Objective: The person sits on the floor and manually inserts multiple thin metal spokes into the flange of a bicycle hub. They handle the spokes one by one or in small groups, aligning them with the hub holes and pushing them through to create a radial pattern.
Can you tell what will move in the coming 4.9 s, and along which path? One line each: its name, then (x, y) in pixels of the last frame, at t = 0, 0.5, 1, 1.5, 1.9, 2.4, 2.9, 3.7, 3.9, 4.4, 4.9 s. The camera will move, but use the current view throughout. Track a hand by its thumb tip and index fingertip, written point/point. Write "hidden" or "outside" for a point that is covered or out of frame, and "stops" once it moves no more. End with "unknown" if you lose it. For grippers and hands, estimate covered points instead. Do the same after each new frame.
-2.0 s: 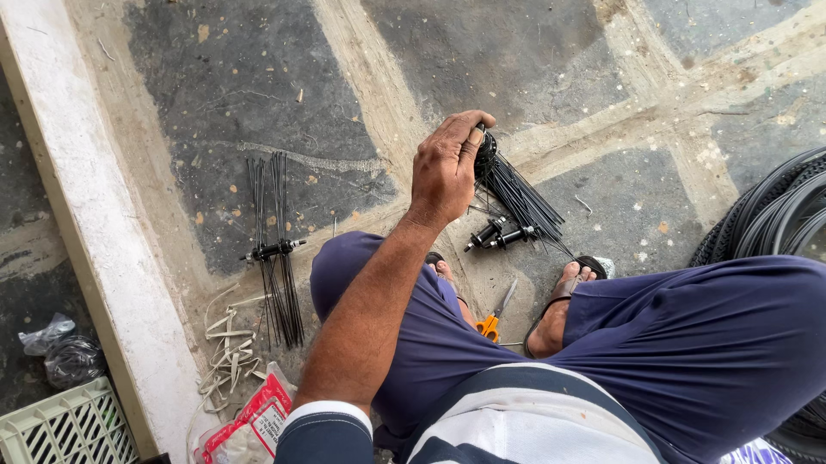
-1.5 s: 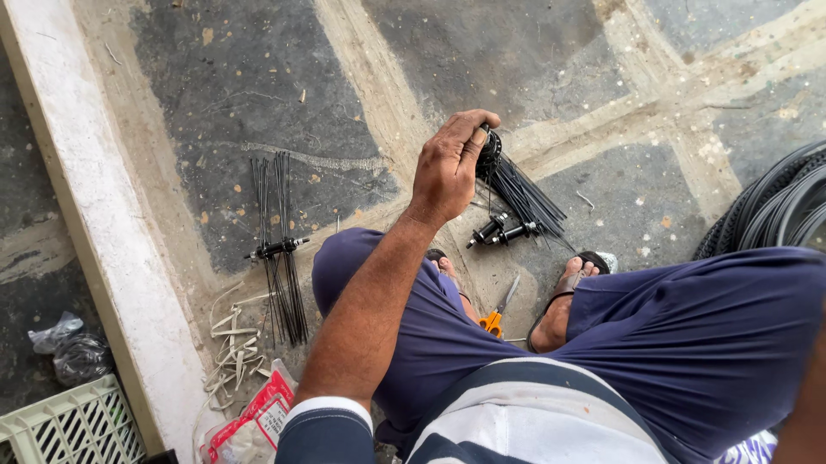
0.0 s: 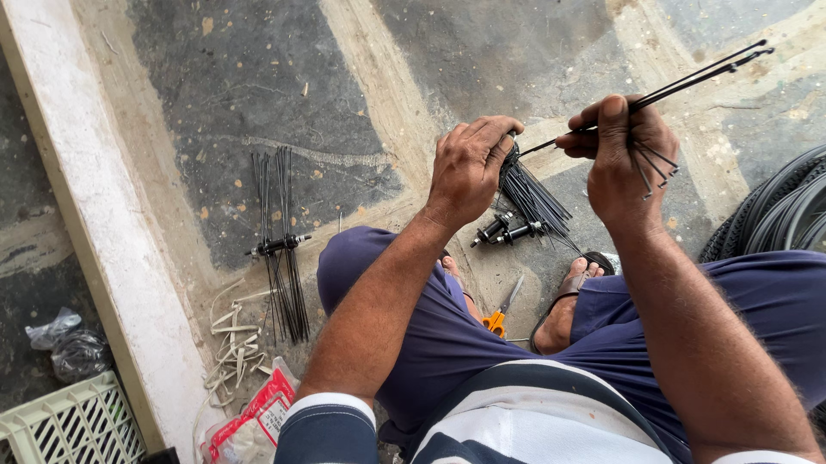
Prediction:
black bicycle hub with spokes: (508, 155) (508, 153) (511, 149) (508, 151) (511, 153) (511, 154) (506, 148) (509, 149) (521, 159) (596, 175) (622, 199)
small bunch of thin black spokes: (641, 103) (618, 109) (588, 127) (606, 97) (597, 85) (600, 87) (621, 87) (610, 166) (595, 194) (590, 203) (688, 124)
left hand: (511, 137)/(520, 129) (509, 138)/(517, 130) (507, 131)/(516, 124) (506, 131)/(514, 123) (510, 134)/(518, 128) (511, 135)/(518, 129) (503, 130)/(514, 123) (507, 132)/(515, 126) (526, 142)/(533, 131) (639, 166)/(644, 146) (609, 254)/(612, 233)
right hand: (614, 103)/(590, 117) (584, 110)/(569, 124) (545, 110)/(544, 122) (571, 96)/(559, 106) (572, 89)/(559, 113) (575, 82)/(561, 109) (601, 75)/(577, 105) (575, 101)/(559, 103) (537, 179)/(549, 136) (562, 194)/(571, 167) (637, 132)/(642, 125)

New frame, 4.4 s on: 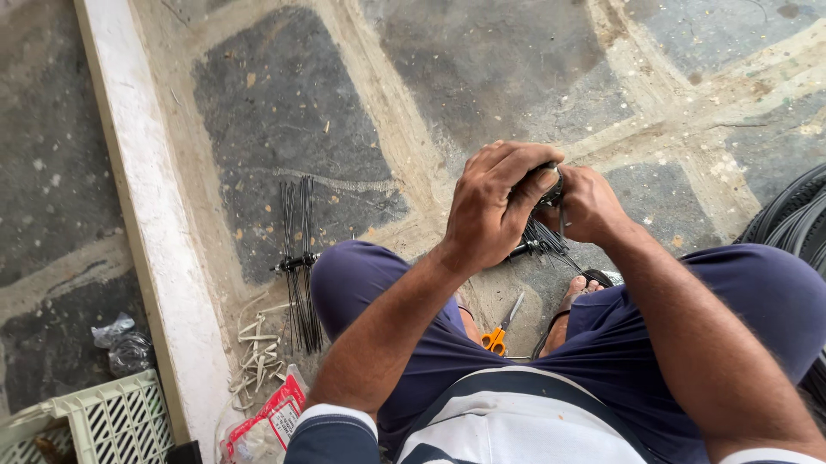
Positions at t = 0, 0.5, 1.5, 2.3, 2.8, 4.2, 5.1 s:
black bicycle hub with spokes: (549, 187) (566, 206) (586, 156) (470, 196) (499, 221) (466, 212) (461, 218)
small bunch of thin black spokes: (563, 217) (631, 139) (641, 145) (614, 137) (539, 170) (574, 170) (492, 190)
left hand: (554, 173)/(560, 157) (544, 253)/(544, 234) (553, 217)/(546, 218) (440, 185)/(421, 184) (458, 211)/(448, 214) (437, 197)/(398, 189) (434, 200)/(395, 192)
right hand: (537, 209)/(542, 184) (586, 148)/(591, 142) (610, 152)/(615, 120) (590, 139)/(582, 149) (513, 174)/(511, 186) (523, 173)/(512, 176) (459, 194)/(465, 193)

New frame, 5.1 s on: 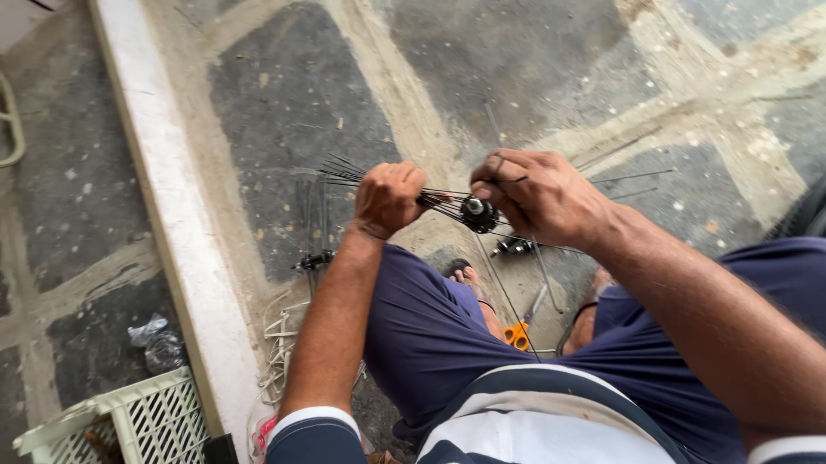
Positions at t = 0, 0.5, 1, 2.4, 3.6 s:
black bicycle hub with spokes: (479, 213) (474, 214) (472, 213) (476, 200) (455, 158)
small bunch of thin black spokes: (510, 187) (477, 191) (498, 168) (563, 119) hidden
left hand: (450, 196)/(410, 190) (445, 188)/(409, 189) (444, 193)/(402, 190) (447, 187)/(406, 186) (423, 160)/(386, 175)
right hand: (475, 192)/(482, 191) (465, 198)/(475, 193) (478, 170)/(487, 176) (513, 132)/(500, 162) (612, 132)/(619, 139)

